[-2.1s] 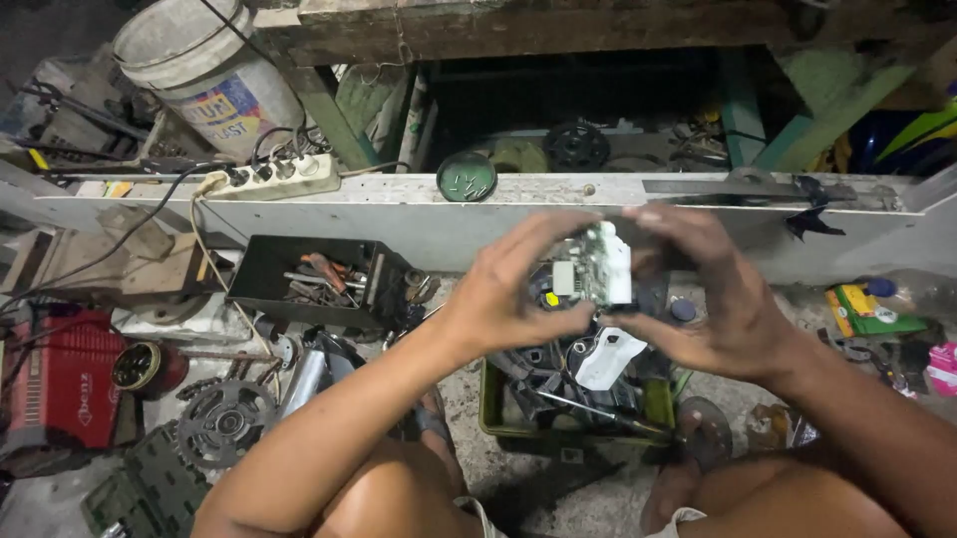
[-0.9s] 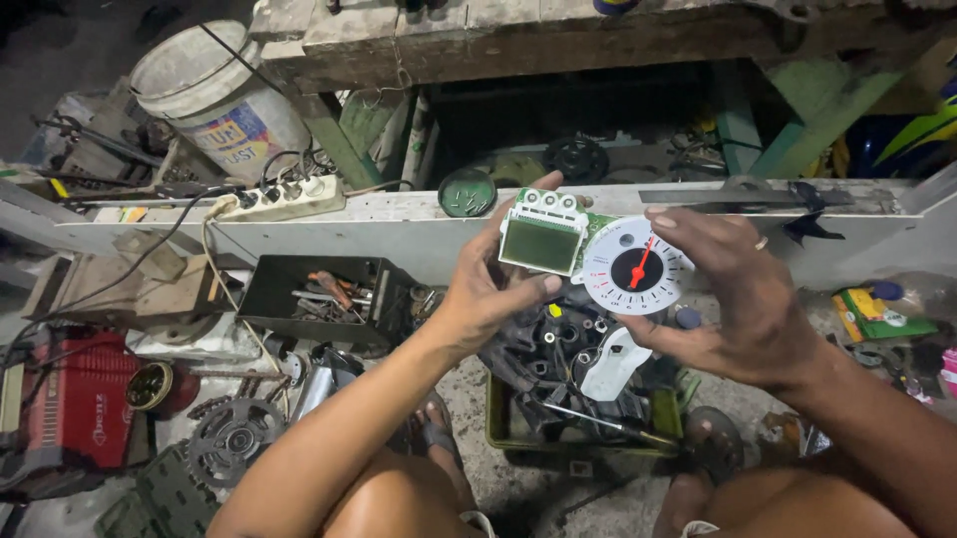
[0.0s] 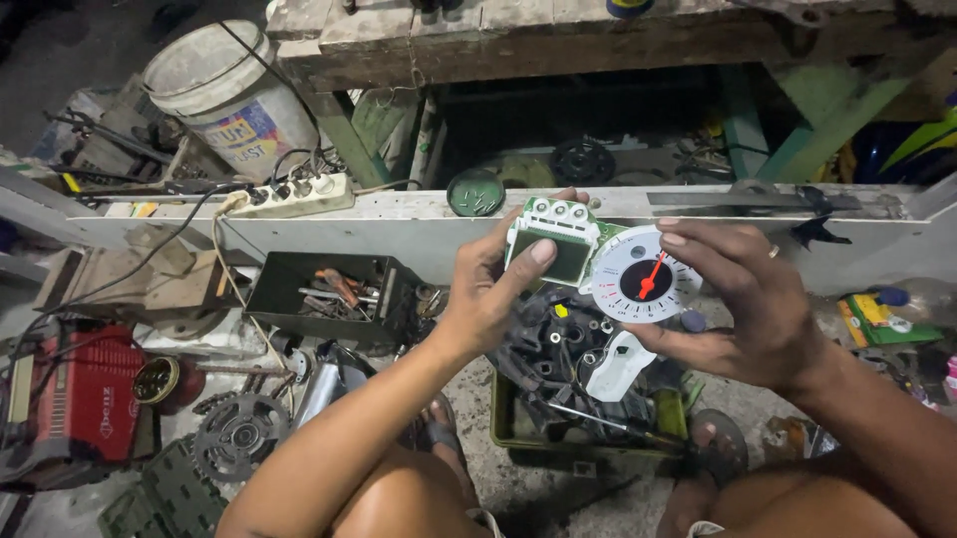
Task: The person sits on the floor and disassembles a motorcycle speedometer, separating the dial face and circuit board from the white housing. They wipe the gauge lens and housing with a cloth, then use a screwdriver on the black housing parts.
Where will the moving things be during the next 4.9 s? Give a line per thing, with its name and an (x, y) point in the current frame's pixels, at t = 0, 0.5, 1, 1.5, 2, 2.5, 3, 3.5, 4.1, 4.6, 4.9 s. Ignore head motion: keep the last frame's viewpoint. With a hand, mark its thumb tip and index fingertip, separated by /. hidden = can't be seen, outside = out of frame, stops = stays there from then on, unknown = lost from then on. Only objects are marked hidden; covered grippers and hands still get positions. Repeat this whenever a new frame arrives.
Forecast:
speedometer circuit board with dial and LCD: (601, 260) (598, 260) (600, 260) (599, 261) (600, 261) (592, 256) (597, 246) (582, 242) (576, 268) (588, 299) (586, 306)
left hand: (546, 253)/(568, 199) (546, 239)/(563, 195) (576, 261)/(562, 206) (571, 255)/(566, 222) (569, 254)/(562, 212) (578, 272)/(562, 217) (578, 302)/(570, 196) (564, 286)/(545, 237) (522, 217)/(573, 232) (553, 239)/(595, 267) (558, 249)/(595, 258)
right hand: (640, 321)/(672, 241) (637, 324)/(671, 244) (637, 321)/(670, 241) (637, 321)/(669, 244) (637, 321)/(670, 242) (639, 321)/(674, 240) (641, 314)/(684, 253) (634, 326)/(676, 230) (604, 397)/(608, 325) (592, 415)/(598, 324) (578, 414)/(586, 283)

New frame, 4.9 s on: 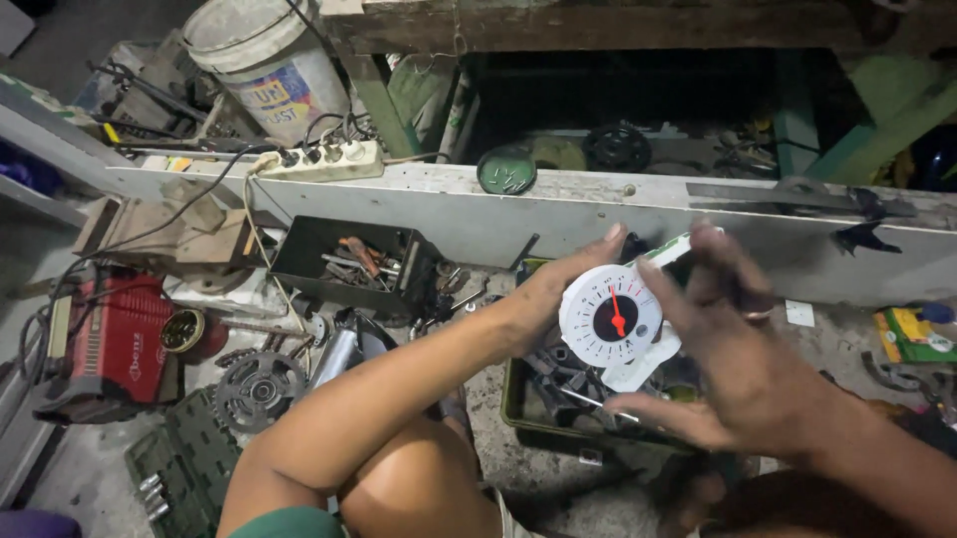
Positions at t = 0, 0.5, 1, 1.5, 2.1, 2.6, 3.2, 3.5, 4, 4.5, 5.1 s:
speedometer circuit board with dial and LCD: (631, 296) (637, 280) (653, 248) (659, 249) (658, 252) (657, 253) (661, 251) (661, 229) (649, 241) (681, 238) (662, 238)
left hand: (608, 235)/(642, 247) (563, 188)/(637, 264) (612, 256)/(609, 204) (616, 273)/(608, 217) (615, 253)/(608, 224) (607, 252)/(609, 222) (617, 259)/(612, 214) (601, 243)/(606, 178) (595, 284)/(603, 171) (617, 294)/(620, 191) (613, 285)/(614, 192)
right hand: (612, 404)/(638, 272) (682, 323)/(684, 241) (675, 297)/(692, 219) (678, 302)/(700, 220) (674, 302)/(699, 222) (677, 302)/(700, 222) (689, 288)/(709, 222) (709, 270)/(727, 225) (714, 272)/(720, 254) (764, 271)/(766, 204) (713, 278)/(757, 207)

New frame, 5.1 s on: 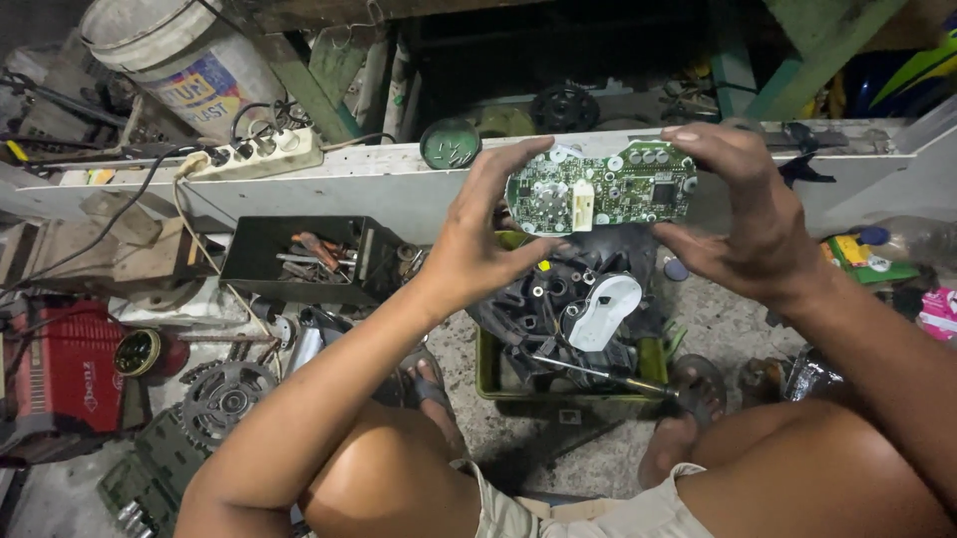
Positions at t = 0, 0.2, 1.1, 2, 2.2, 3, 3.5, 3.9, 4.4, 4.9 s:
speedometer circuit board with dial and LCD: (600, 187) (596, 188) (590, 207) (601, 228) (599, 232) (600, 241) (572, 225) (565, 210) (568, 213) (585, 189)
left hand: (558, 242)/(544, 143) (552, 241)/(542, 151) (566, 259)/(544, 156) (588, 284)/(577, 167) (593, 281)/(589, 185) (587, 282)/(593, 191) (553, 238)/(541, 169) (533, 224)/(539, 163) (528, 242)/(545, 144) (566, 241)/(552, 174)
right hand: (656, 222)/(686, 142) (651, 223)/(676, 139) (643, 228)/(644, 154) (616, 280)/(633, 191) (617, 280)/(634, 192) (616, 278)/(640, 179) (616, 282)/(625, 159) (606, 298)/(605, 171) (609, 292)/(605, 183) (608, 271)/(620, 169)

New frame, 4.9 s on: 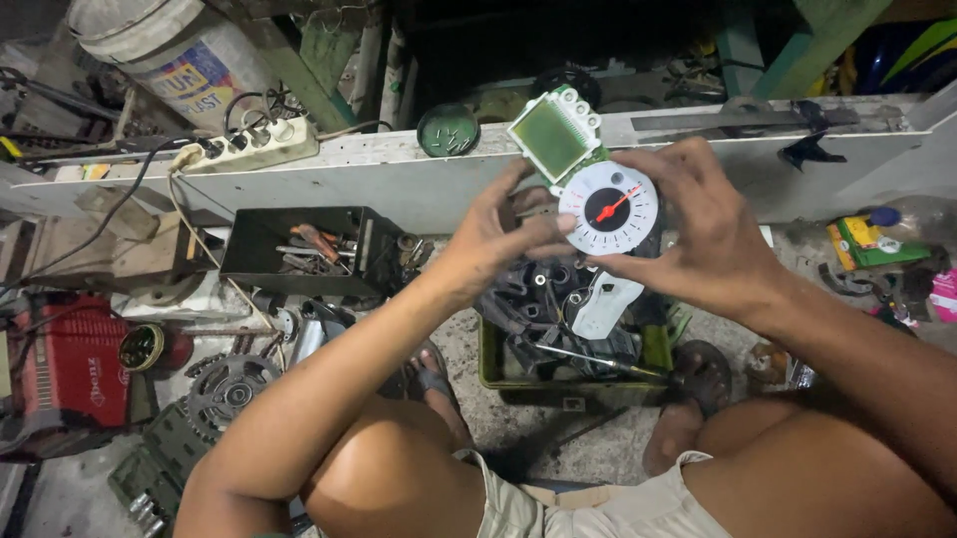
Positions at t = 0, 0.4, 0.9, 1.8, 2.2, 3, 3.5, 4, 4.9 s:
speedometer circuit board with dial and LCD: (583, 175) (584, 170) (591, 167) (590, 178) (592, 178) (607, 240) (622, 265) (659, 270) (646, 244)
left hand: (564, 230)/(549, 158) (565, 234)/(564, 174) (551, 251)/(566, 171) (580, 262)/(567, 166) (580, 264)/(568, 162) (602, 301)/(584, 188) (596, 325)/(597, 233) (594, 298)/(602, 248) (564, 293)/(568, 286)
right hand: (608, 259)/(620, 152) (608, 260)/(617, 153) (609, 255)/(624, 153) (603, 275)/(612, 167) (619, 285)/(617, 177) (635, 208)/(646, 212) (677, 277)/(639, 212) (726, 266)/(696, 233) (714, 240)/(697, 211)

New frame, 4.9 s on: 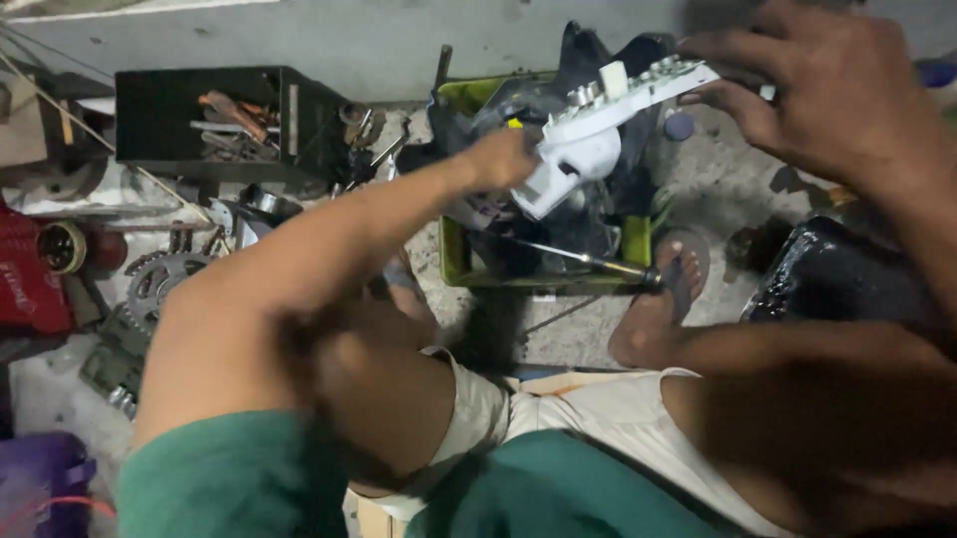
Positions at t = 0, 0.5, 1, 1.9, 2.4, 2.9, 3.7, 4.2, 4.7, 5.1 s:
speedometer circuit board with dial and LCD: (628, 96) (592, 180) (553, 180) (578, 169) stops
white speedometer housing: (565, 167) (406, 60) (335, 61) (430, 77) (411, 83) (441, 118) (493, 27) (475, 14) (409, 5) outside
dirty orange cloth: (755, 245) (755, 245) (755, 245) (755, 245) (755, 245) (755, 245) (780, 225) (803, 200) (806, 160) (811, 97)
left hand: (530, 166)/(536, 156) (366, 54)/(393, 67) (323, 27)/(394, 28) (381, 61)/(471, 70) (390, 50)/(427, 48) (459, 110)/(453, 76) (500, 72)/(475, 47) (498, 66)/(470, 28) (436, 21)/outside outside
right hand: (721, 85)/(702, 41) (660, 161)/(608, 156) (605, 158)/(566, 163) (660, 51)/(654, 30) (713, 67)/(725, 65) (732, 130)/(732, 116) (780, 245)/(795, 199) (791, 205)/(806, 201) (833, 161)/(858, 181) (872, 48)/(897, 39)

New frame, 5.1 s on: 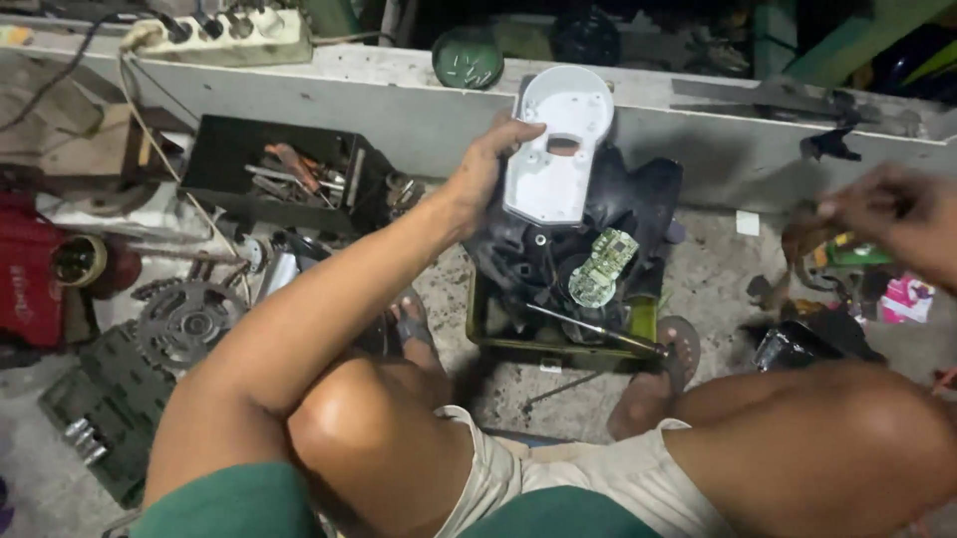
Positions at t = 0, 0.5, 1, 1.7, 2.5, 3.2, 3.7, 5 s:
white speedometer housing: (559, 143) (572, 172) (574, 184) (560, 158) (548, 132) (551, 126) (591, 172) (572, 194)
dirty orange cloth: (804, 247) (739, 34) (676, 68) (666, 129) (643, 152) (616, 170) (724, 99) hidden
left hand: (532, 133)/(552, 138) (555, 149)/(570, 130) (558, 134)/(567, 118) (513, 122)/(521, 120) (527, 104)/(526, 47) (537, 105)/(526, 44) (603, 106)/(570, 99) (595, 134)/(565, 123)
right hand: (836, 219)/(852, 216) (649, 171)/(652, 88) (571, 223)/(591, 131) (590, 251)/(572, 189) (567, 237)/(569, 206) (588, 215)/(554, 221) (631, 119)/(629, 101) (601, 181)/(609, 181)

